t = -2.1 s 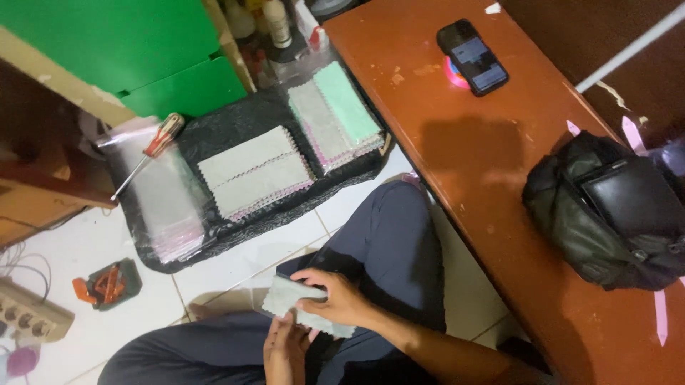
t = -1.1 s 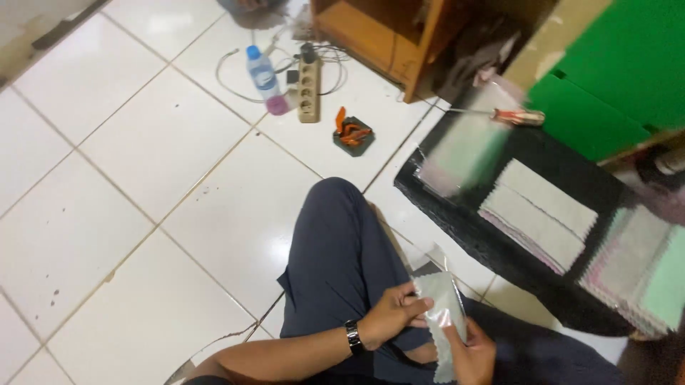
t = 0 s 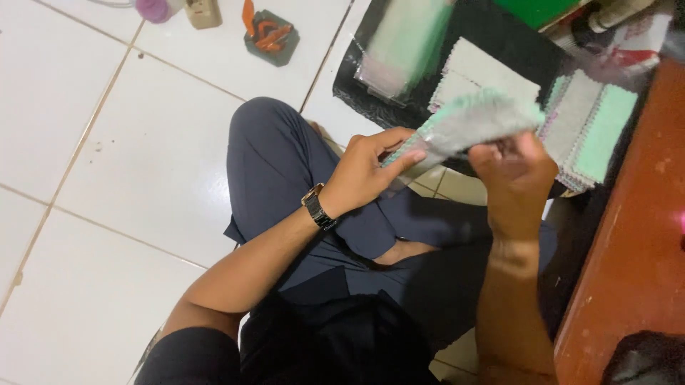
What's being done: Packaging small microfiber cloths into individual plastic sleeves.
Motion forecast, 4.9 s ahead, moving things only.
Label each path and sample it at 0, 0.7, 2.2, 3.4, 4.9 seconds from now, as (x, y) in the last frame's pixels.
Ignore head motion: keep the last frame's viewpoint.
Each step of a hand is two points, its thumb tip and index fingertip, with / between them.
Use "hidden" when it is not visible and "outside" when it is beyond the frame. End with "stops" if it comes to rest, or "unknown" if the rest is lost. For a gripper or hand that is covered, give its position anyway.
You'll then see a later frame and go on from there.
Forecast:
grey and mint green microfiber cloth: (471, 123) (450, 130) (462, 118) (478, 134) (431, 200)
clear plastic sleeve: (430, 153) (428, 157) (448, 154) (472, 162) (442, 188)
left hand: (417, 155)/(424, 138) (437, 152)/(435, 139) (480, 162)/(492, 129) (496, 176)/(517, 106) (466, 198)/(462, 178)
right hand: (471, 155)/(492, 132) (469, 136)/(489, 121) (503, 175)/(506, 170) (532, 176)/(551, 165) (515, 188)/(534, 169)

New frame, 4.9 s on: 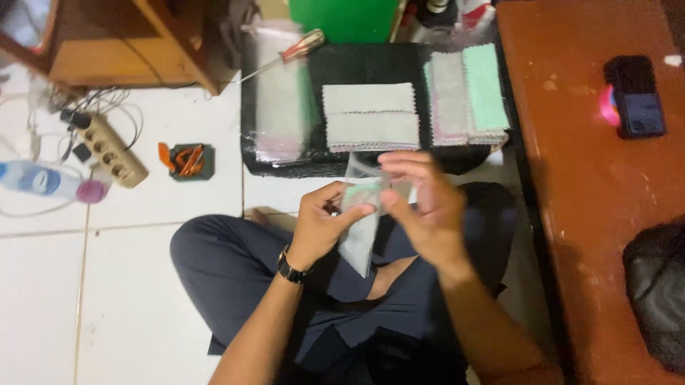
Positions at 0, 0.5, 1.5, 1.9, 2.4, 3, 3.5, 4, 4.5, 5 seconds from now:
grey and mint green microfiber cloth: (361, 222) (362, 233) (398, 183) (452, 98) (448, 99) (458, 97) stops
clear plastic sleeve: (364, 209) (361, 226) (397, 175) (453, 93) (448, 92) (457, 92) stops
grey microfiber cloth with pink edge: (371, 129) (371, 129) (371, 129) (371, 129) (371, 129) (371, 129) (371, 129) (371, 129) (371, 129) (348, 131)
left hand: (371, 212)/(361, 197) (366, 195)/(363, 183) (299, 173)/(314, 174) (339, 201)/(346, 199) (350, 214)/(352, 210) (357, 250)/(359, 247) (356, 240)/(357, 242) (364, 237)/(366, 239) (366, 236)/(365, 235) (262, 148)/(261, 147)
right hand: (375, 193)/(383, 171) (364, 244)/(373, 223) (409, 193)/(414, 182) (445, 106)/(457, 79) (459, 107)/(471, 87) (630, 104)/outside (612, 107)/(657, 82) (553, 143)/(564, 133) (373, 129)/(375, 119) (355, 142)/(355, 136)

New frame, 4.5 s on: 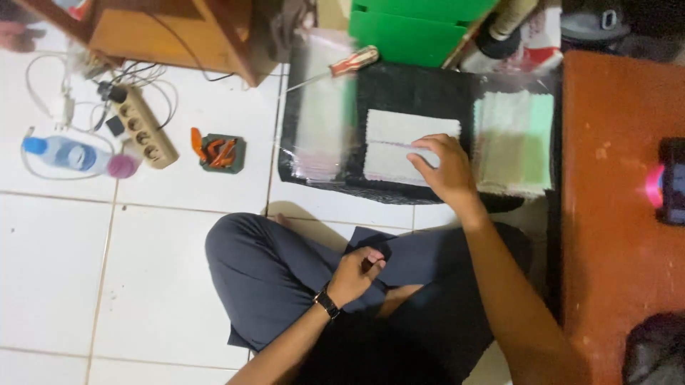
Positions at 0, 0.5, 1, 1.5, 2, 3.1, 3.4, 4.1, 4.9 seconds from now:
grey microfiber cloth with pink edge: (401, 163) (390, 158) (412, 146) (427, 140) (449, 137) (466, 205) (443, 204) (453, 248) (442, 251)
clear plastic sleeve: hidden hidden hidden (322, 122) (322, 122) (327, 114) (342, 120) (328, 121) (329, 118)
left hand: (383, 262)/(381, 259) (294, 168)/(293, 165) (283, 141)/(276, 138) (301, 130)/(296, 129) (292, 143)/(280, 121) (325, 116)/(309, 93) (410, 170)/(400, 143) (323, 132)/(319, 134) (315, 118)/(304, 97)
right hand: (411, 156)/(415, 146) (389, 166)/(390, 159) (426, 145)/(425, 139) (427, 145)/(440, 117) (460, 138)/(461, 130) (476, 202)/(474, 192) (453, 201)/(449, 193) (458, 234)/(452, 233) (449, 238)/(443, 235)

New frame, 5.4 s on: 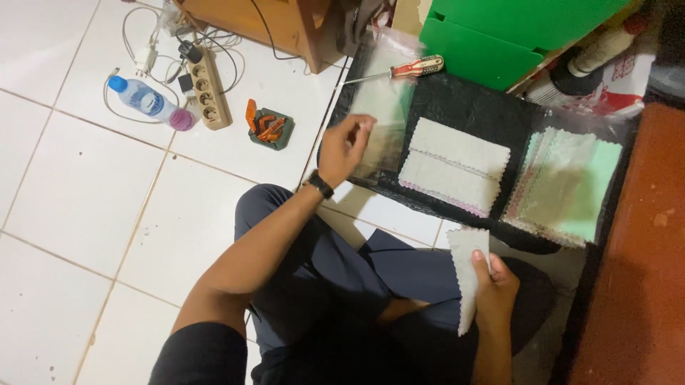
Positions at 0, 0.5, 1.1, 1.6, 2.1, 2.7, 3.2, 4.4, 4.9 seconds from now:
grey microfiber cloth with pink edge: (468, 269) (464, 268) (466, 265) (460, 302) (453, 288) (486, 261) (443, 272) (426, 252) (407, 276)
clear plastic sleeve: (380, 123) (379, 111) (389, 81) (385, 285) (400, 296) (425, 280) (401, 211) (378, 218) (358, 222)
left hand: (369, 127)/(376, 121) (377, 123)/(376, 118) (399, 92)/(389, 82) (397, 278)/(404, 266) (415, 302)/(413, 293) (419, 297)/(420, 286) (406, 238)/(402, 225) (396, 248)/(398, 234) (373, 242)/(397, 250)
right hand: (477, 256)/(472, 252) (473, 255)/(470, 249) (475, 260)/(469, 253) (458, 296)/(479, 310) (455, 281)/(462, 292) (491, 257)/(495, 246) (446, 268)/(438, 253) (428, 248)/(428, 242) (424, 283)/(418, 271)

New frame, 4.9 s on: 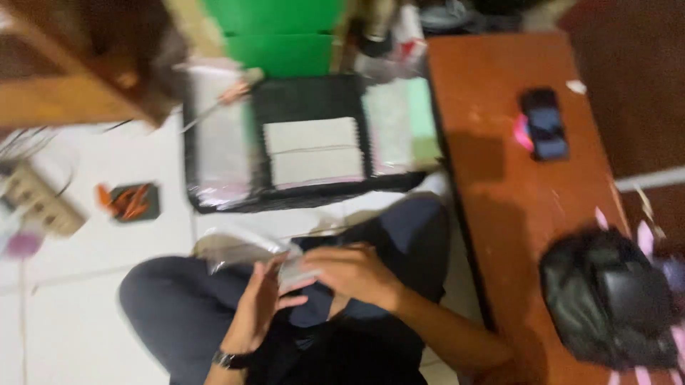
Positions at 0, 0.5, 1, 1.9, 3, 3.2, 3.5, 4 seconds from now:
grey microfiber cloth with pink edge: (300, 273) (340, 276) (386, 243) (342, 236) (338, 240) (337, 239) (335, 230) (331, 227)
clear plastic sleeve: (246, 252) (281, 249) (300, 214) (290, 204) (324, 216) (325, 215) (319, 216) (317, 212)
left hand: (260, 262)/(295, 255) (283, 254)/(284, 244) (304, 212)/(291, 202) (291, 210)/(295, 205) (324, 228)/(323, 207) (326, 231)/(323, 215) (321, 231)/(319, 216) (316, 223)/(320, 236)
right hand: (318, 269)/(305, 264) (340, 275)/(332, 264) (386, 231)/(382, 227) (337, 224)/(343, 232) (341, 217)/(351, 202) (339, 214)/(352, 196) (332, 219)/(341, 198) (329, 226)/(339, 206)

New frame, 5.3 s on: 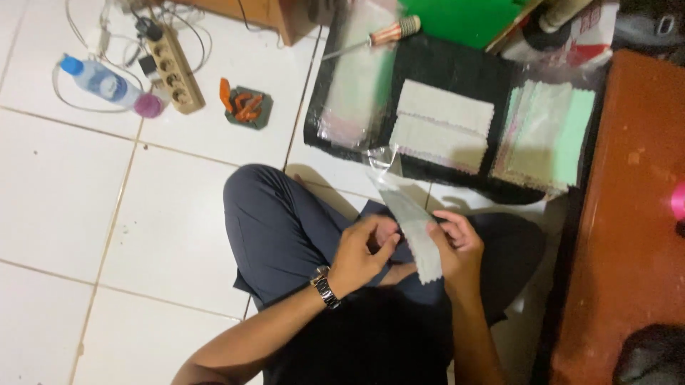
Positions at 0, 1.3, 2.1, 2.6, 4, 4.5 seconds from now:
grey microfiber cloth with pink edge: (417, 233) (365, 205) (383, 229) (535, 204) (588, 161) (588, 161)
clear plastic sleeve: (400, 203) (353, 212) (380, 223) (544, 197) (589, 154) (589, 154)
light grey microfiber cloth: (446, 107) (446, 107) (446, 107) (446, 107) (446, 107) (448, 121)
left hand: (398, 236)/(403, 234) (372, 218)/(365, 183) (333, 180)/(341, 170) (304, 182)/(297, 175) (299, 190)/(289, 186) (296, 174)/(295, 174)
right hand: (428, 225)/(433, 214) (380, 211)/(383, 211) (381, 239)/(380, 230) (534, 196)/(544, 197) (443, 117)/(448, 98) (439, 123)/(448, 114)

